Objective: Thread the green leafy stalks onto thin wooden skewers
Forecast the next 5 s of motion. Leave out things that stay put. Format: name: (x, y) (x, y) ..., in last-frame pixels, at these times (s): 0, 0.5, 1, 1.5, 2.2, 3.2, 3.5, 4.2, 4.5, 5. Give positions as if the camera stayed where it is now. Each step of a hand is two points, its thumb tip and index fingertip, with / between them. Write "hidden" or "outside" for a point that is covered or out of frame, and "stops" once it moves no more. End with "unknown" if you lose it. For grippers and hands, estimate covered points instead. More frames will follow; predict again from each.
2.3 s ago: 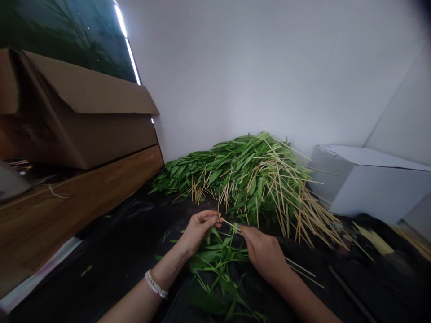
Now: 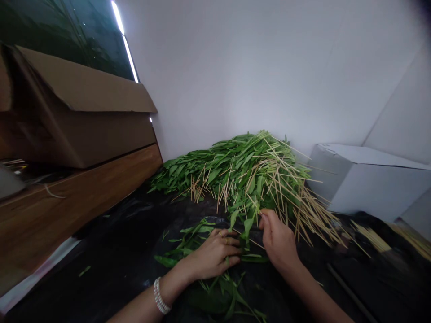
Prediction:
pair of thin wooden skewers: (264, 216) (262, 217) (269, 248) (269, 249) (270, 250) (261, 219) (261, 218) (268, 234) (270, 248) (270, 248)
green leafy stalk: (250, 223) (246, 225) (233, 236) (232, 237) (231, 239) (247, 226) (246, 226) (242, 228) hidden hidden
green leafy stalk: (237, 214) (232, 216) (228, 236) (228, 238) (227, 239) (235, 220) (236, 221) (235, 220) hidden hidden
green leafy stalk: hidden (208, 226) (215, 232) (216, 232) (215, 234) (223, 233) (226, 233) (227, 224) hidden hidden
green leafy stalk: hidden hidden hidden hidden hidden hidden hidden (207, 225) (214, 235) (218, 233)
left hand: (242, 263)/(247, 259) (221, 219)/(219, 211) (220, 217)/(218, 212) (221, 219)/(220, 214) (221, 220)/(220, 218) (220, 223)/(218, 211) (219, 231)/(224, 222) (211, 208)/(212, 201) (219, 214)/(222, 209) (222, 217)/(226, 214)
right hand: (264, 218)/(258, 217) (262, 220)/(255, 218) (246, 232)/(238, 232) (245, 232)/(238, 234) (244, 234)/(236, 235) (262, 220)/(256, 221) (262, 220)/(256, 221) (259, 221)/(253, 221) (247, 232)/(240, 231) (246, 232)/(239, 231)

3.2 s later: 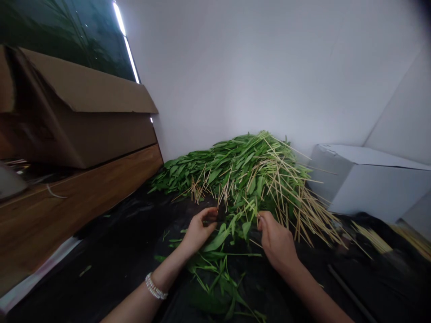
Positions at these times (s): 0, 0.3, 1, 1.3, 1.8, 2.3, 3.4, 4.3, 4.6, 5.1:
pair of thin wooden skewers: (261, 219) (261, 219) (269, 235) (270, 249) (271, 249) (271, 251) (270, 252) (266, 215) (265, 215) (270, 235)
green leafy stalk: (224, 233) (226, 233) (227, 224) hidden hidden hidden hidden hidden hidden hidden
green leafy stalk: hidden hidden (208, 225) (215, 235) (218, 233) (220, 235) (220, 237) (239, 230) (239, 232) (234, 228)
green leafy stalk: hidden hidden hidden hidden hidden hidden hidden hidden (222, 250) (217, 233)
left hand: (220, 223)/(219, 211) (220, 231)/(225, 223) (212, 208)/(213, 202) (219, 214)/(222, 210) (223, 218)/(226, 214) (225, 220)/(226, 218) (225, 225)/(225, 224) (227, 233)/(225, 233) (225, 249)/(220, 246) (220, 216)/(218, 218)
right hand: (262, 220)/(257, 222) (262, 221)/(257, 222) (259, 222)/(253, 222) (248, 232)/(241, 231) (247, 232)/(240, 231) (247, 235)/(240, 232) (243, 235)/(236, 237) (269, 217)/(262, 215) (268, 218)/(262, 216) (260, 223)/(253, 222)

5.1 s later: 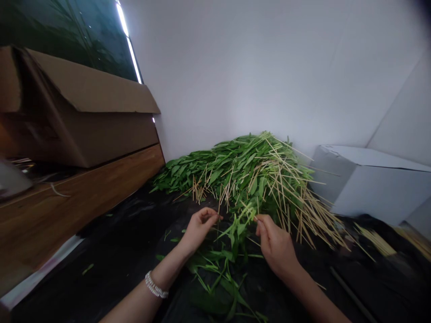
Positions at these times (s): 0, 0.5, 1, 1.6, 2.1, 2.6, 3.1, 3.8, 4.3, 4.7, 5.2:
pair of thin wooden skewers: (271, 236) (270, 250) (271, 250) (271, 252) (271, 253) (271, 250) (271, 250) (273, 248) (271, 251) stops
green leafy stalk: (218, 233) (218, 232) (219, 233) (220, 234) (221, 236) (222, 233) (224, 233) (226, 230) hidden hidden hidden
green leafy stalk: hidden hidden hidden hidden hidden hidden hidden (213, 221) (218, 229) (219, 231) (219, 232)
left hand: (221, 216)/(218, 219) (222, 217)/(221, 214) (222, 219)/(222, 215) (223, 219)/(223, 218) (227, 225)/(226, 224) (221, 215)/(224, 221) (224, 226)/(224, 225) (213, 208)/(213, 207) (221, 217)/(221, 213) (222, 218)/(223, 214) (225, 220)/(223, 217)
right hand: (260, 224)/(253, 223) (248, 234)/(240, 233) (247, 234)/(240, 235) (246, 234)/(239, 235) (245, 236)/(237, 237) (248, 234)/(240, 234) (249, 232)/(240, 231) (253, 230)/(245, 226) (247, 235)/(240, 233) stops

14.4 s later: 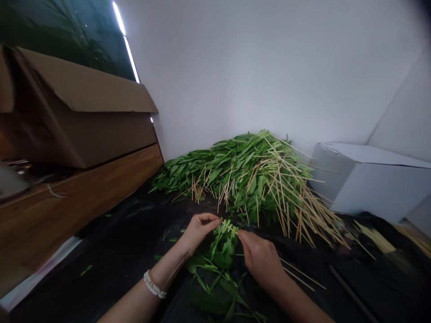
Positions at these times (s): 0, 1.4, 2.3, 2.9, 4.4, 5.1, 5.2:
pair of thin wooden skewers: (270, 255) (280, 206) (273, 212) (273, 250) (271, 254) (274, 251) (275, 234)
green leafy stalk: (218, 237) (246, 209) (243, 209) hidden hidden hidden hidden
green leafy stalk: hidden (226, 257) (220, 246) (216, 234) (218, 237) (222, 232) (231, 220)
left hand: (224, 221)/(222, 224) (232, 249)/(227, 249) (228, 231)/(226, 230) (221, 217)/(221, 215) (224, 224)/(223, 225) (224, 223)/(222, 219) (224, 232)/(219, 229)
right hand: (244, 239)/(235, 238) (280, 212)/(274, 209) (273, 216)/(268, 213) (247, 233)/(239, 231) (244, 237)/(236, 240) (252, 230)/(243, 228) (262, 222)/(255, 218)

